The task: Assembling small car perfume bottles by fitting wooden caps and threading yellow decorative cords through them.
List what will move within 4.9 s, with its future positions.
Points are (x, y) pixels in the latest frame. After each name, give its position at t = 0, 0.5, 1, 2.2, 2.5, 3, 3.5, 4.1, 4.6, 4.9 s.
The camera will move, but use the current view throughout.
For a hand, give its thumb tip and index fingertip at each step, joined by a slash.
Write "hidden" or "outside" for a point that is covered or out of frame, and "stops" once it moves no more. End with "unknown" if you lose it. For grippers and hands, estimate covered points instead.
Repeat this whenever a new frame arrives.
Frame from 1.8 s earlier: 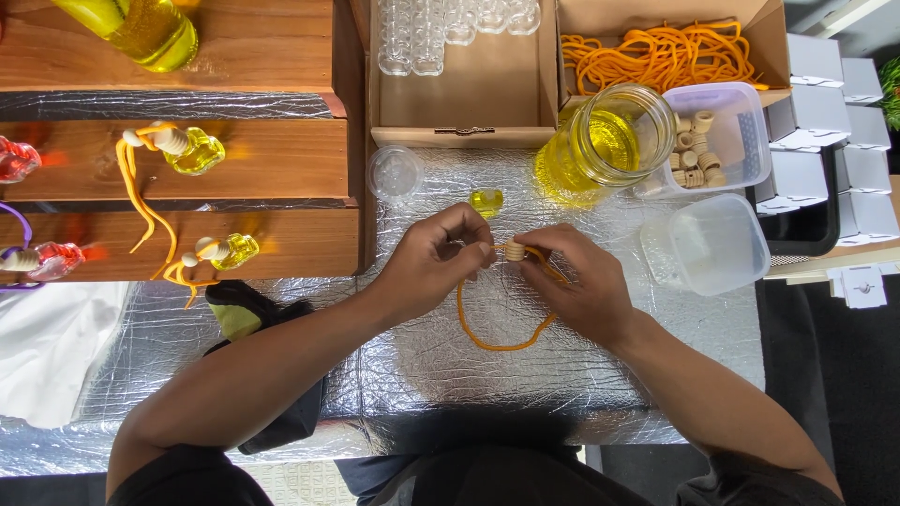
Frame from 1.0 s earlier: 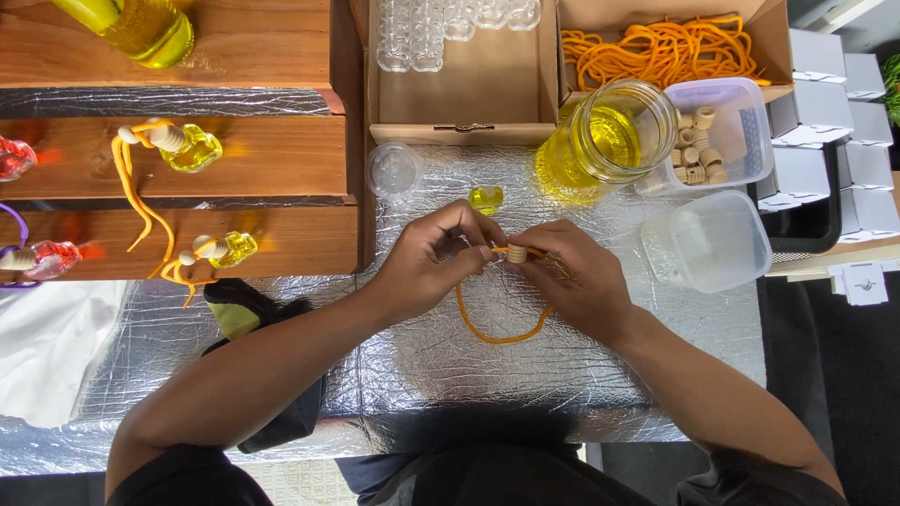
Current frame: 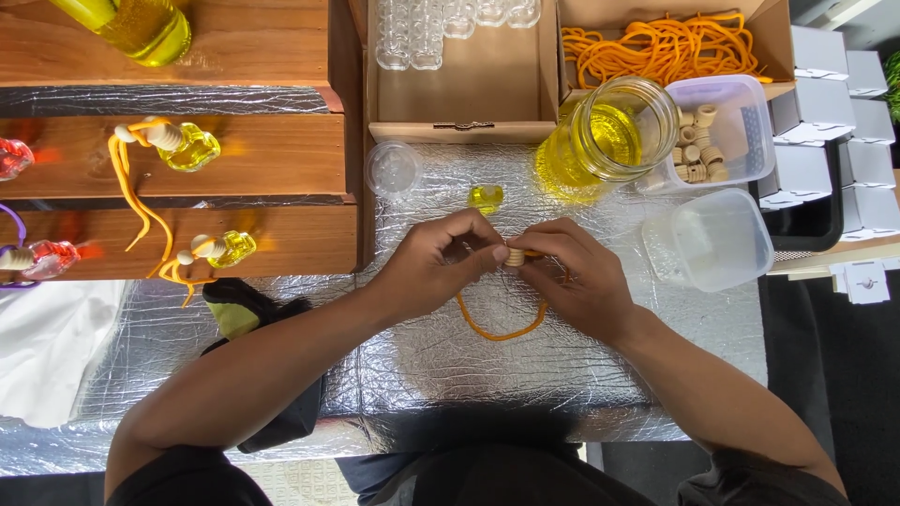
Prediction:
small ribbed wooden cap: (515, 257) (520, 251) (531, 242) (519, 254) (531, 245) (515, 270) (508, 264) (513, 255) (521, 244) (517, 236)
orange-yellow cord: (499, 337) (500, 333) (500, 324) (501, 299) (484, 294) (483, 320) (511, 314) (491, 314) (504, 310) (500, 311)
left hand: (503, 255)/(500, 256) (490, 243)/(502, 251) (496, 257)/(495, 260) (503, 256)/(503, 259) (496, 256)/(494, 262) (506, 265)/(536, 262) (511, 270)/(523, 262) (517, 274)/(526, 254) (519, 275)/(530, 265) (516, 277)/(530, 271)
right hand: (514, 259)/(513, 240) (521, 254)/(518, 236) (533, 245)/(529, 225) (519, 261)/(520, 236) (527, 252)/(532, 225) (508, 283)/(507, 251) (513, 271)/(500, 247) (515, 267)/(513, 249) (521, 252)/(529, 231) (520, 244)/(520, 224)

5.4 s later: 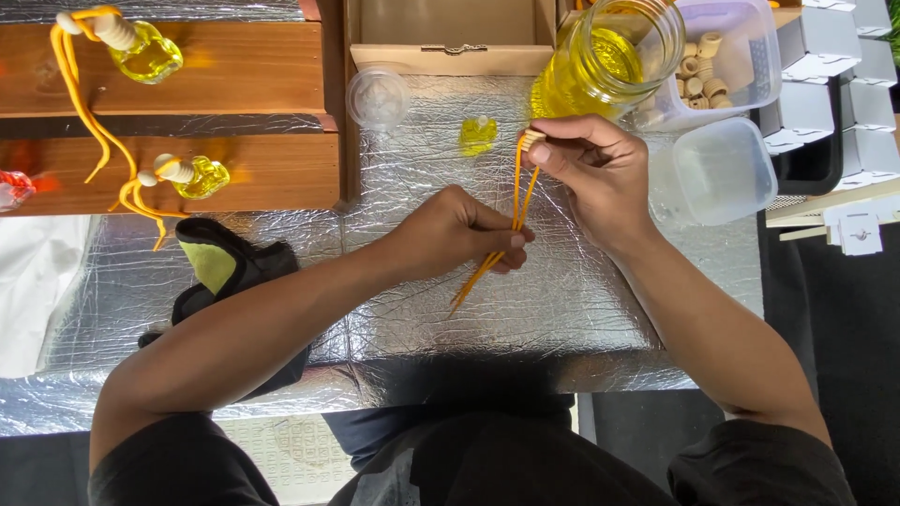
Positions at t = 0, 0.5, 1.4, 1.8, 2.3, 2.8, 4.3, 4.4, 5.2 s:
small ribbed wooden cap: (532, 141) (539, 133) (531, 137) (529, 154) (506, 174) (508, 175) (510, 188) (508, 187) (529, 166)
orange-yellow cord: (519, 211) (526, 225) (524, 229) (512, 225) (502, 244) (500, 248) (517, 252) (516, 251) (499, 238)
left hand: (519, 243)/(530, 236) (529, 290)/(533, 280) (532, 295)/(529, 288) (498, 164)/(510, 162) (496, 166)/(496, 166) (496, 174)/(494, 172) (501, 174)/(496, 178) (501, 172)/(496, 177) (521, 215)/(510, 209)
right hand: (533, 152)/(539, 125) (543, 140)/(546, 117) (533, 144)/(535, 120) (529, 164)/(531, 137) (505, 194)/(508, 155) (510, 191)/(510, 157) (503, 206)/(505, 174) (505, 205)/(505, 172) (535, 178)/(533, 152)

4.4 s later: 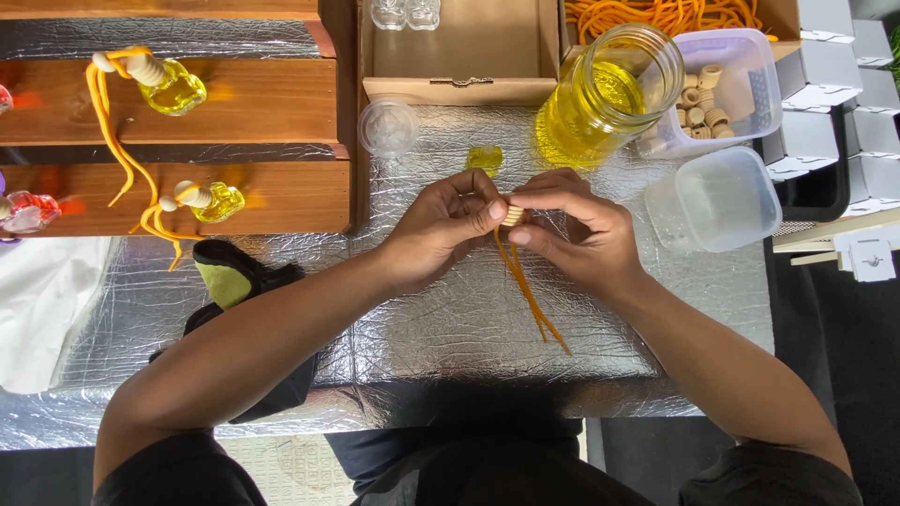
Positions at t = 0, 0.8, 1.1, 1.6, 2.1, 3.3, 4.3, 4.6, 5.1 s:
small ribbed wooden cap: (512, 215) (533, 195) (553, 173) (563, 162) (565, 160) (525, 169) (521, 173) (520, 176) (524, 167)
orange-yellow cord: (520, 278) (504, 264) (533, 247) (532, 252) (537, 249) (523, 253) stops
left hand: (506, 201)/(501, 205) (525, 243)/(514, 237) (532, 281)/(522, 274) (524, 300)/(515, 290) (525, 317)/(534, 307) (529, 345)/(527, 338) (520, 338)/(519, 338) (519, 352)/(518, 356) (526, 346)/(529, 346)
right hand: (510, 233)/(510, 202) (539, 206)/(537, 182) (560, 184)/(564, 160) (569, 173)/(575, 148) (569, 172)/(576, 146) (524, 176)/(525, 155) (524, 177)/(517, 155) (522, 182)/(518, 157) (525, 171)/(522, 151)

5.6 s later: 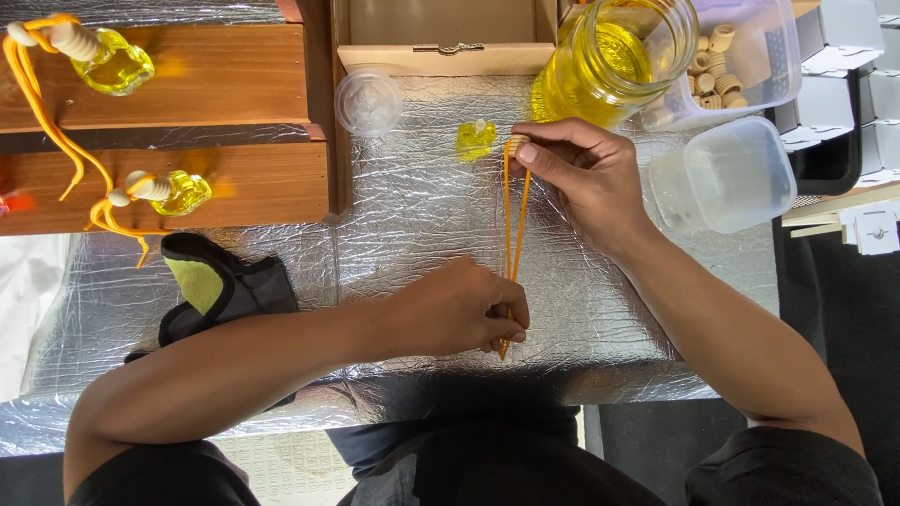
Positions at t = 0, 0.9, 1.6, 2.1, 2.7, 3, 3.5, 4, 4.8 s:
small ribbed wooden cap: (517, 146) (518, 151) (501, 178) (502, 178) (504, 182) (506, 216) (515, 188) (534, 158) (541, 140)
orange-yellow cord: (513, 246) (503, 227) (504, 246) (504, 246) (503, 249) (499, 275) (512, 268) (527, 233) (534, 232)
left hand: (522, 337)/(521, 334) (544, 346)/(551, 252) (486, 183)/(486, 181) (485, 184)/(488, 184) (485, 183)/(487, 181) (501, 198)/(503, 164) (512, 202)/(497, 195) (533, 265)/(524, 246) (523, 328)/(497, 307)
right hand: (518, 150)/(516, 127) (519, 158)/(515, 134) (502, 199)/(500, 164) (502, 196)/(500, 166) (503, 198)/(499, 164) (508, 231)/(496, 199) (518, 196)/(504, 174) (540, 165)/(531, 140) (541, 153)/(542, 126)

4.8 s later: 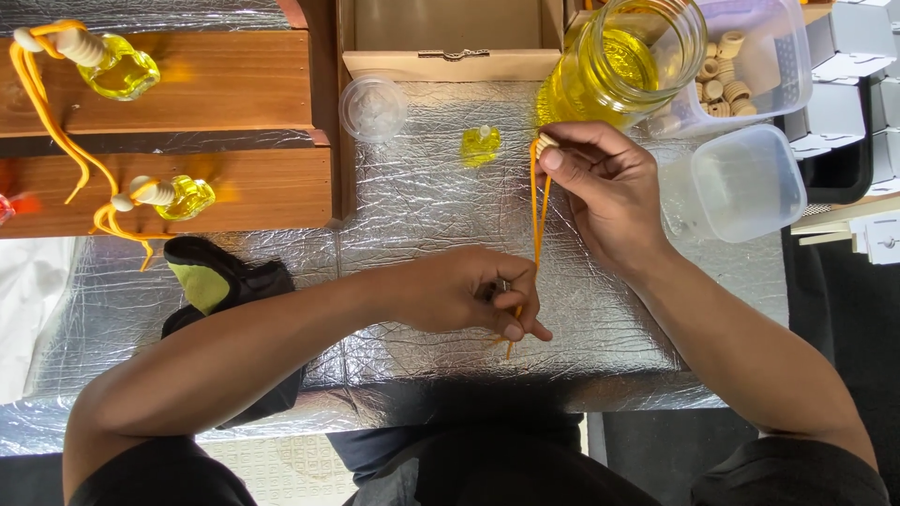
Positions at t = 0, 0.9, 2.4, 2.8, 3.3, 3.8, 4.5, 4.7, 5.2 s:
small ribbed wooden cap: (546, 146) (523, 162) (527, 218) (529, 195) (534, 180) (540, 168) (548, 154) (555, 149) (521, 155)
orange-yellow cord: (537, 239) (524, 254) (508, 258) (512, 248) (501, 247) (517, 250) (523, 253) (524, 254) (517, 259)
left hand: (525, 336)/(499, 315) (519, 359)/(526, 356) (526, 238)/(515, 220) (520, 228)/(516, 213) (520, 233)/(516, 220) (526, 266)/(546, 261) (507, 320)/(530, 335) (512, 329)/(525, 333) (520, 342)/(528, 340)
right hand: (545, 159)/(546, 133) (531, 166)/(523, 136) (530, 228)/(514, 207) (538, 200)/(524, 181) (535, 186)/(525, 160) (540, 176)/(533, 150) (553, 159)/(545, 129) (557, 153)/(550, 122) (526, 158)/(525, 140)

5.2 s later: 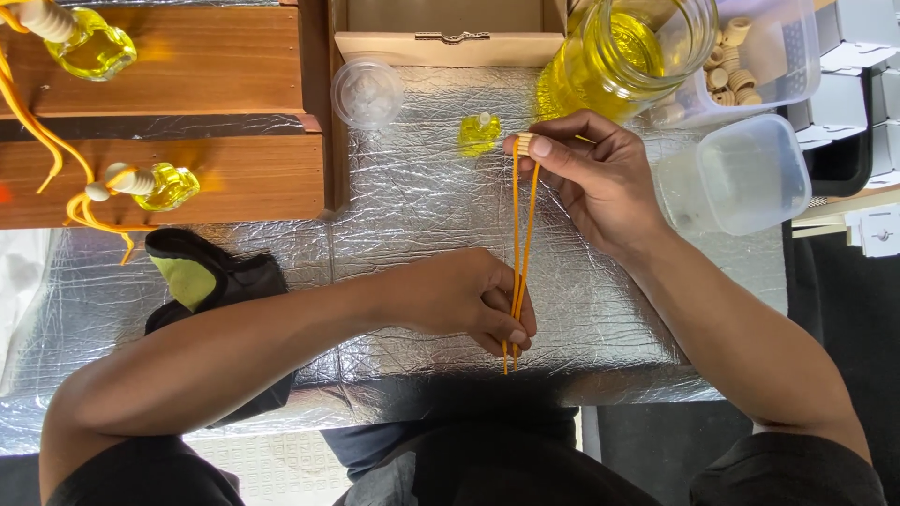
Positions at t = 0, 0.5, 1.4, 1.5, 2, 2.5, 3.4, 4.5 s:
small ribbed wooden cap: (526, 145) (526, 146) (490, 196) (489, 195) (489, 176) (489, 176) hidden hidden
orange-yellow cord: (520, 253) (523, 254) (518, 267) (518, 260) (497, 208) (499, 185) (501, 217) (508, 191)
left hand: (523, 339)/(531, 336) (525, 341)/(529, 336) (539, 328)/(551, 322) (544, 311)/(553, 305) (520, 237)/(530, 224) (491, 236)/(478, 275) (513, 192)/(514, 177) (517, 201)/(520, 194)
right hand: (531, 148)/(528, 129) (535, 145)/(537, 133) (486, 209)/(496, 202) (487, 209)/(496, 203) (510, 274)/(510, 238) (537, 239)/(537, 216) (521, 199)/(528, 175) (516, 196)/(513, 177)

